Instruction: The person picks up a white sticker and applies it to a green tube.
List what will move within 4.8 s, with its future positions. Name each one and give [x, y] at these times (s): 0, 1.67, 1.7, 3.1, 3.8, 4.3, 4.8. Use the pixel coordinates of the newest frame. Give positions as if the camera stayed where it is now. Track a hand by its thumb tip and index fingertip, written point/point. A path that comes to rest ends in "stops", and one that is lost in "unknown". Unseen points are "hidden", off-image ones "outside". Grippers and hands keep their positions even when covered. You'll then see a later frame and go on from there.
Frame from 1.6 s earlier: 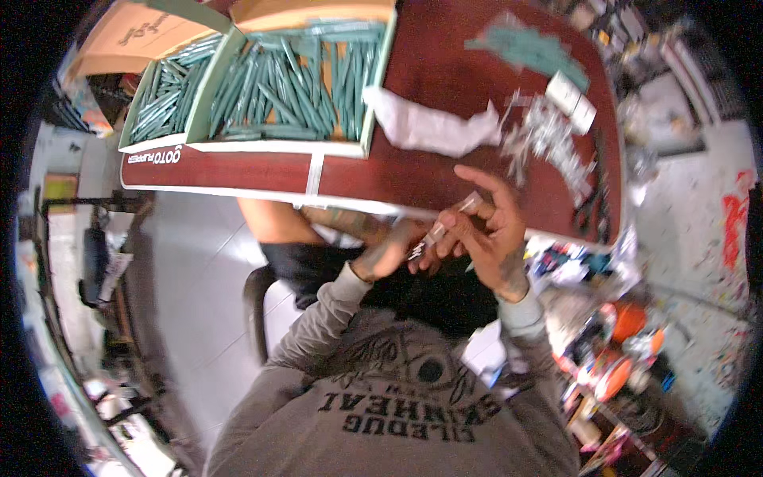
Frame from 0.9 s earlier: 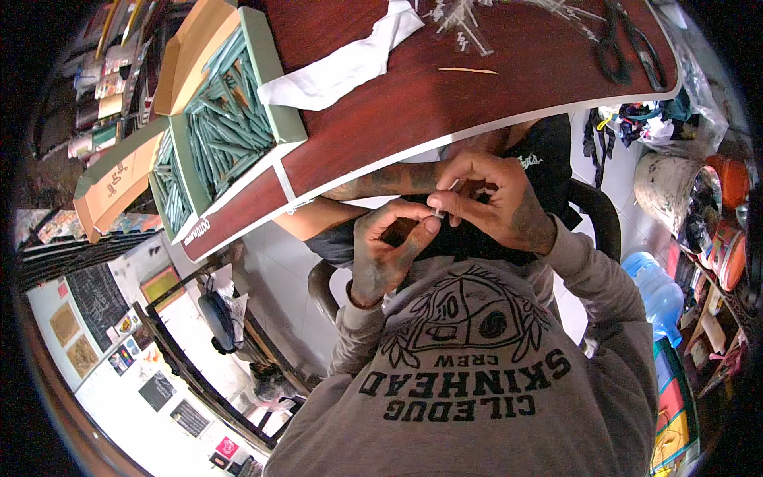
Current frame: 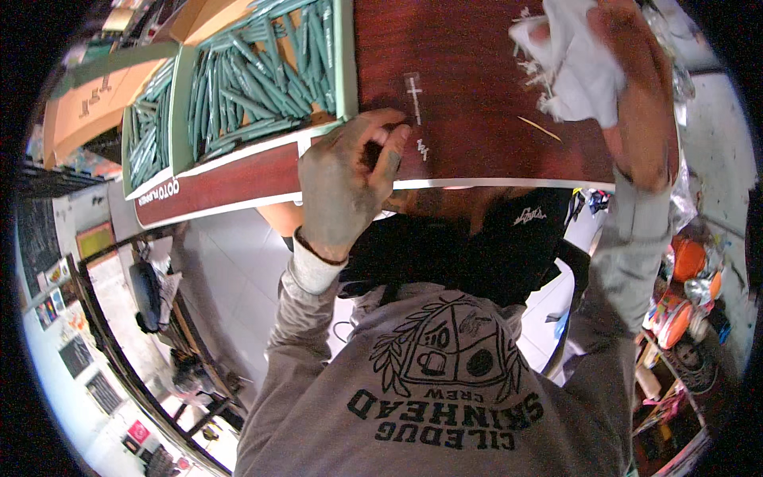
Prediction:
clear sticker strip with white lettering: [417, 116] [417, 116] [417, 116] [417, 116] [417, 116] [459, 186] [436, 203]
white cloth: [578, 62] [457, 119] [457, 119] [451, 28] stops
left hand: [404, 134]/[394, 121] [428, 139]/[406, 73] [429, 139]/[408, 74] [432, 146]/[426, 95] [429, 133]/[416, 108] [383, 148]/[420, 146] [226, 247]/[234, 235]
right hand: [538, 22]/[526, 7] [436, 125]/[434, 116] [436, 125]/[433, 116] [440, 19]/outside [486, 131]/[480, 113] [477, 211]/[479, 159] [467, 216]/[458, 224]

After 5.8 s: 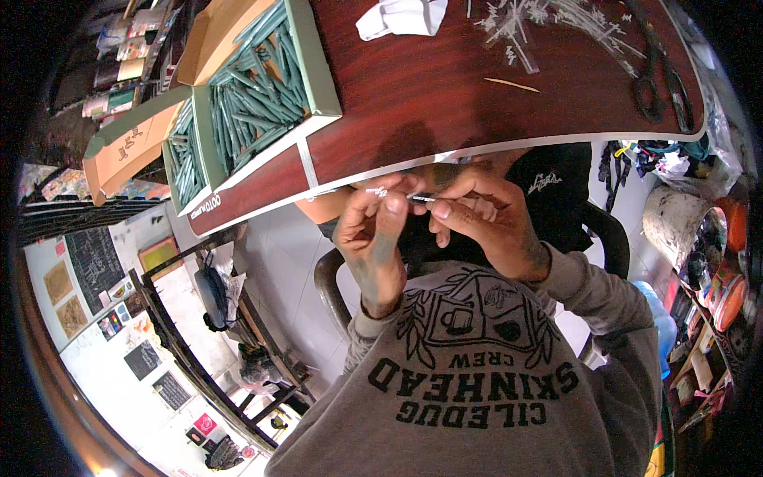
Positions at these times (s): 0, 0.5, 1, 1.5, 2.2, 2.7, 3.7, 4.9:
clear sticker strip with white lettering: [417, 198] [440, 190] [448, 202] [459, 204] [451, 208] [457, 215] [458, 213] [452, 216]
left hand: [393, 202]/[396, 179] [431, 198]/[441, 198] [441, 209]/[446, 210] [448, 213]/[451, 212] [438, 217]/[444, 213] [447, 225]/[452, 218] [449, 220]/[451, 214] [446, 227]/[446, 219]
right hand: [437, 211]/[440, 214] [465, 193]/[452, 184] [464, 203]/[454, 196] [467, 211]/[466, 196] [468, 212]/[457, 201] [466, 225]/[465, 208] [467, 221]/[467, 205] [464, 224]/[459, 211]

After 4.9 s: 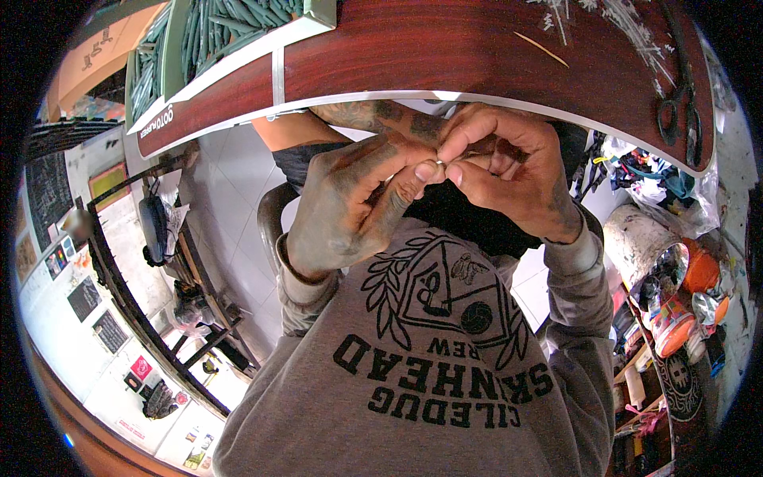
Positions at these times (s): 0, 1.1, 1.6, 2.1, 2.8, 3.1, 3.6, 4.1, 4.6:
clear sticker strip with white lettering: [440, 162] hidden [377, 191] [381, 190] hidden hidden hidden hidden hidden
wooden toothpick: [541, 49] [505, 46] [428, 129] [428, 132] [429, 137] [427, 139] [421, 140] [423, 144] [423, 147]
left hand: [430, 173]/[430, 164] [381, 142]/[380, 127] [378, 139]/[392, 117] [391, 141]/[400, 118] [406, 148]/[406, 125] [409, 154]/[405, 128] [407, 152]/[395, 115] [410, 158]/[401, 124] [410, 163]/[400, 125]
right hand: [454, 174]/[449, 159] [516, 58]/[520, 45] [445, 151]/[441, 125] [450, 149]/[442, 125] [449, 150]/[441, 126] [448, 153]/[438, 125] [441, 154]/[442, 137] stops

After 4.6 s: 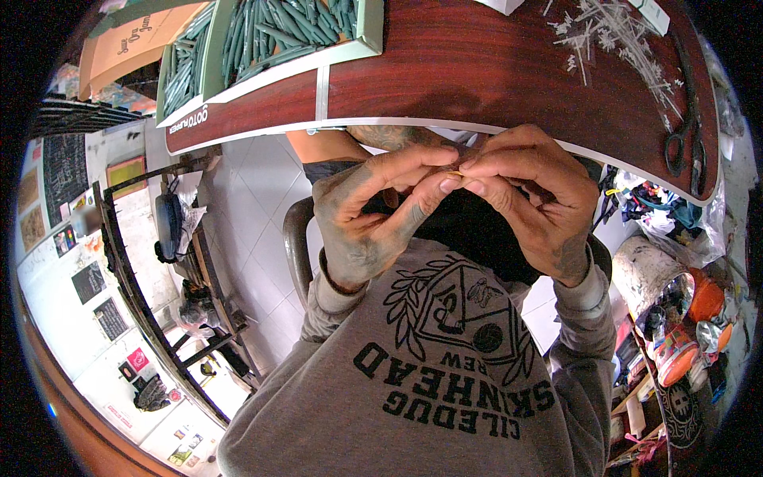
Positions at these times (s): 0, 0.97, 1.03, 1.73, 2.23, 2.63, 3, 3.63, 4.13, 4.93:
clear sticker strip with white lettering: hidden [456, 168] [457, 166] [471, 148] [499, 153] [502, 160] [496, 172] [499, 152] [497, 149] [503, 160]
wooden toothpick: [460, 174] [481, 139] [485, 127] [489, 26] stops
left hand: [446, 187]/[440, 153] [446, 189]/[445, 163] [446, 186]/[444, 161] [470, 152]/[464, 127] [461, 149]/[455, 114] [472, 156]/[463, 128] [473, 151]/[467, 128] [489, 161]/[472, 137] [486, 161]/[471, 139] [490, 147]/[478, 126]
right hand: [478, 181]/[479, 169] [494, 152]/[501, 139] [501, 146]/[505, 130] [476, 172]/[486, 125] [508, 157]/[515, 133] [510, 159]/[515, 137] [503, 160]/[509, 147] [506, 161]/[513, 129] [502, 161]/[509, 138] [513, 157]/[518, 140]

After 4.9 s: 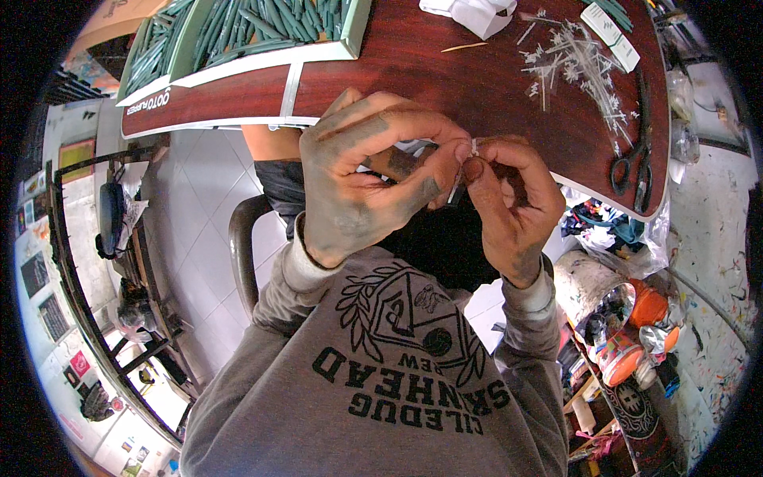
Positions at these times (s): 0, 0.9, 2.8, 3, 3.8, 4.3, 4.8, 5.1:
clear sticker strip with white lettering: [464, 171] [463, 149] [637, 98] [624, 57] [519, 68] [496, 83] [435, 110] [340, 166]
green pen tube: hidden hidden outside outside [375, 37] [374, 65] [334, 62] [236, 86]
left hand: [455, 157]/[447, 137] [448, 160]/[443, 138] outside [500, 17]/[500, 8] [375, 54]/[401, 30] [353, 57]/[394, 43] [258, 39]/[303, 10] [194, 57]/[235, 11]
right hand: [472, 168]/[479, 154] [472, 160]/[475, 146] [643, 113]/[644, 97] [666, 63]/[675, 62] [515, 78]/[520, 62] [492, 104]/[506, 86] [427, 124]/[440, 105] [366, 131]/[370, 96]

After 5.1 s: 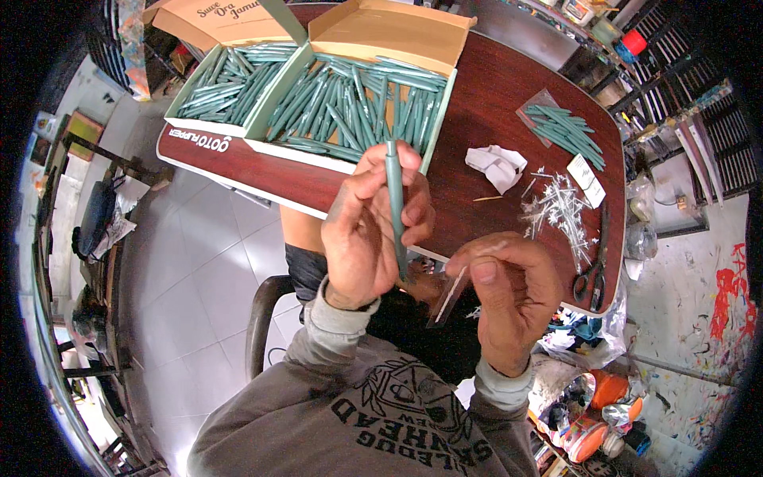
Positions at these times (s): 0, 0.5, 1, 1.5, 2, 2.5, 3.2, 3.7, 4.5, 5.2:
clear sticker strip with white lettering: [458, 284] [460, 266] [471, 263] [449, 265] [446, 269] [444, 263] [423, 241] [418, 237] stops
green pen tube: [396, 211] [388, 223] [410, 218] [394, 219] [404, 218] [414, 223] stops
left hand: [365, 168]/[408, 154] [350, 160]/[406, 201] [386, 169]/[432, 155] [380, 190]/[398, 213] [374, 171]/[412, 202] [398, 176]/[433, 154] [377, 191]/[431, 152] [382, 191]/[435, 152] stops
right hand: [476, 269]/[481, 252] [470, 256]/[474, 236] [480, 252]/[482, 233] [467, 249]/[462, 235] [457, 257]/[455, 239] [451, 250]/[447, 233] [434, 232]/[431, 230] [428, 232]/[428, 231] stops

